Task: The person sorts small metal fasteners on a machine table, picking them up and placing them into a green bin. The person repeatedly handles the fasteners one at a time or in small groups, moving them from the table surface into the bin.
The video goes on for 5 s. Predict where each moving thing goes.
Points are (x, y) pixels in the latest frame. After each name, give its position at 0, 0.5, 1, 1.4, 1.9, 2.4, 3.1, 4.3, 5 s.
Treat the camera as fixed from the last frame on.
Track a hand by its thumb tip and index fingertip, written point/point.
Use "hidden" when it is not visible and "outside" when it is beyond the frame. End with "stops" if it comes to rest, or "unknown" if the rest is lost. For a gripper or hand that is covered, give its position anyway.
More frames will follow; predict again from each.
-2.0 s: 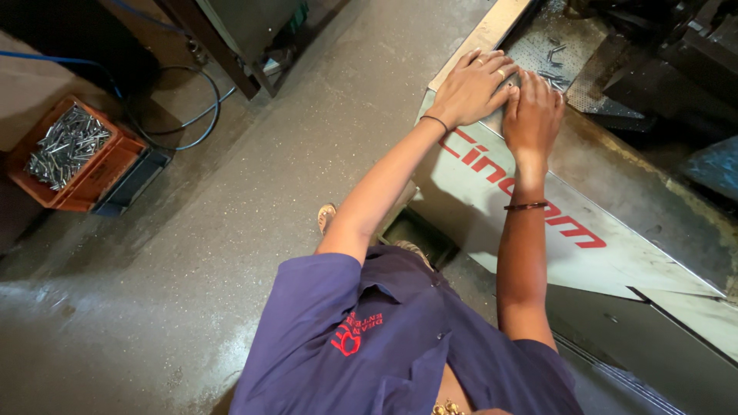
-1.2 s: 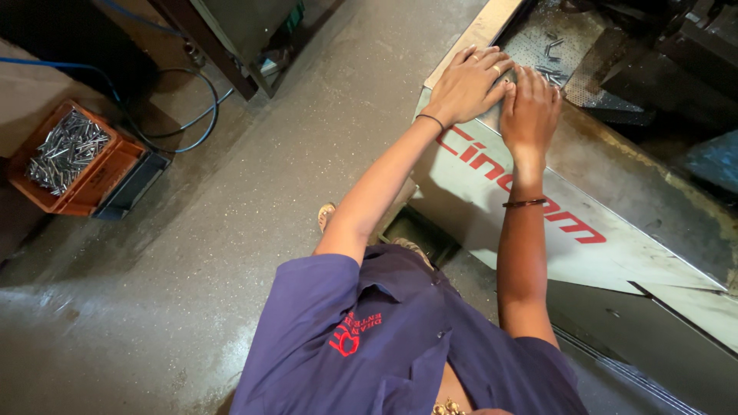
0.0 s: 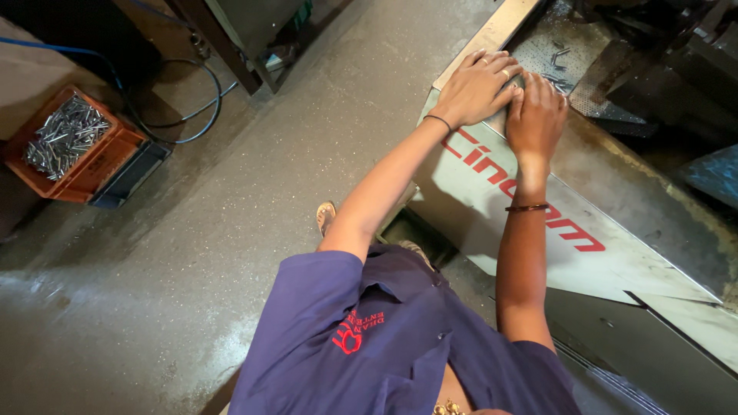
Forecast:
left hand: (515, 91)/(516, 67) (515, 90)/(516, 67) (512, 90)/(516, 67) (512, 92)/(515, 67) (510, 96)/(513, 67) (512, 96)/(518, 67) (507, 98)/(512, 72) (509, 92)/(507, 80) (503, 100)/(511, 89)
right hand: (517, 91)/(527, 74) (518, 91)/(527, 74) (517, 92)/(526, 72) (515, 91)/(526, 73) (516, 91)/(525, 71) (520, 92)/(527, 73) (525, 101)/(530, 82) (511, 90)/(538, 72) (489, 115)/(516, 78)

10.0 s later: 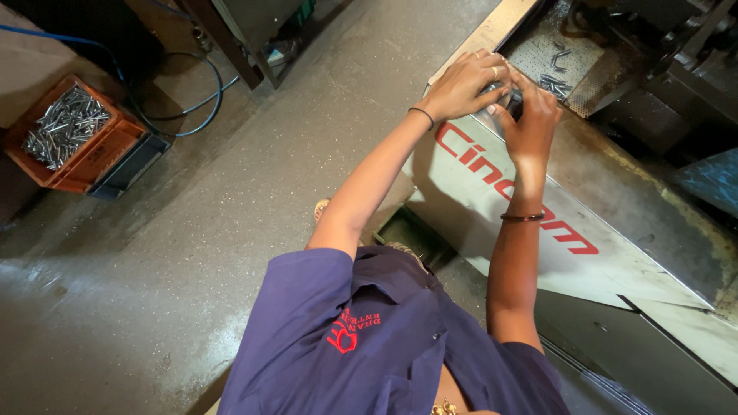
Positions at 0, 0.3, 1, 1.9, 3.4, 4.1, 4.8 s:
left hand: (503, 93)/(501, 86) (503, 93)/(502, 87) (502, 92)/(501, 87) (502, 91)/(501, 85) (505, 90)/(505, 84) (504, 91)/(505, 82) (513, 90)/(525, 67)

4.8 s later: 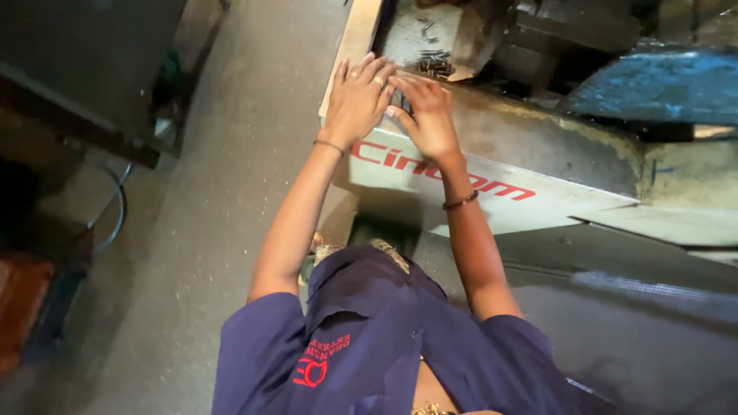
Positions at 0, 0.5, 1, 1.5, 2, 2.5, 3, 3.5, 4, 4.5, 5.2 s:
left hand: (392, 87)/(392, 62) (406, 102)/(408, 71) (402, 112)/(407, 77) (404, 114)/(409, 79) (403, 120)/(405, 81) (405, 122)/(400, 79) (405, 121)/(400, 81) stops
right hand: (387, 112)/(393, 77) (408, 98)/(416, 71) (412, 97)/(423, 78) (413, 100)/(421, 86) (412, 96)/(418, 86) stops

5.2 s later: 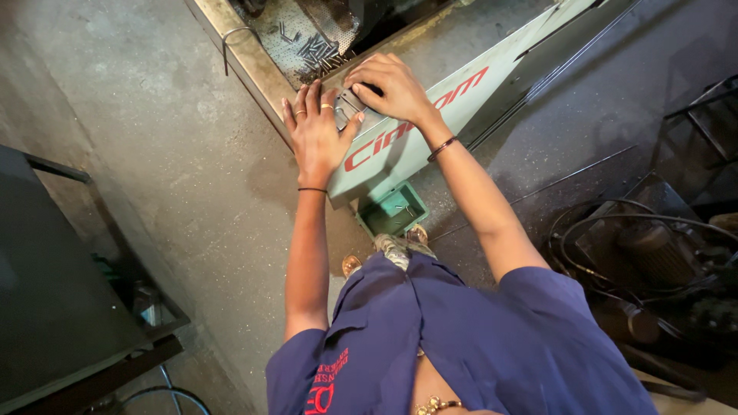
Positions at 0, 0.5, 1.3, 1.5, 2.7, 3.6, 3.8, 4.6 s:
small grey metal gauge block: (344, 111) (344, 111) (344, 111) (344, 111) (344, 111) (336, 90) (342, 85) (337, 95)
left hand: (361, 115)/(331, 89) (364, 114)/(330, 89) (338, 100)/(329, 101) (337, 97)/(327, 96) (361, 115)/(333, 84) (349, 94)/(335, 85) (357, 91)/(342, 73) (382, 115)/(349, 62)
right hand: (355, 89)/(350, 84) (355, 93)/(351, 85) (354, 87)/(350, 80) (354, 87)/(350, 81) (355, 103)/(343, 77) (367, 93)/(366, 73) (368, 96)/(360, 71) (385, 116)/(361, 65)

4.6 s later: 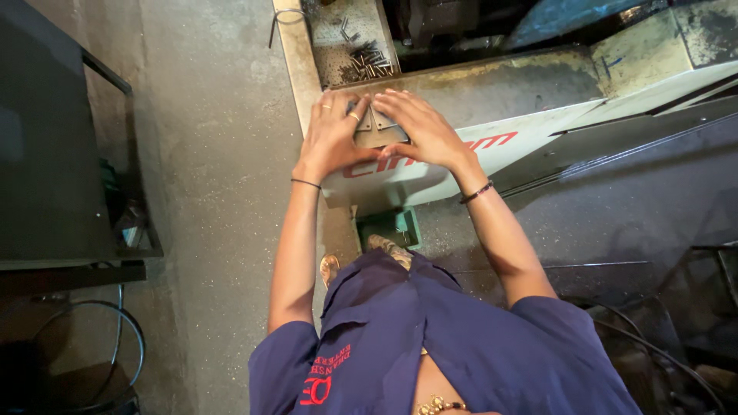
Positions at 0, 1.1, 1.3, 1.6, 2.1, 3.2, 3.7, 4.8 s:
left hand: (381, 154)/(366, 94) (370, 111)/(357, 91) (365, 124)/(364, 95) (371, 138)/(357, 102) (374, 136)/(357, 102) (377, 136)/(351, 106) (376, 143)/(341, 116) (385, 143)/(348, 109)
right hand: (382, 155)/(375, 101) (371, 111)/(363, 91) (364, 124)/(358, 99) (368, 128)/(363, 103) (371, 130)/(362, 103) (371, 124)/(361, 112) (366, 125)/(357, 114) (375, 129)/(364, 119)

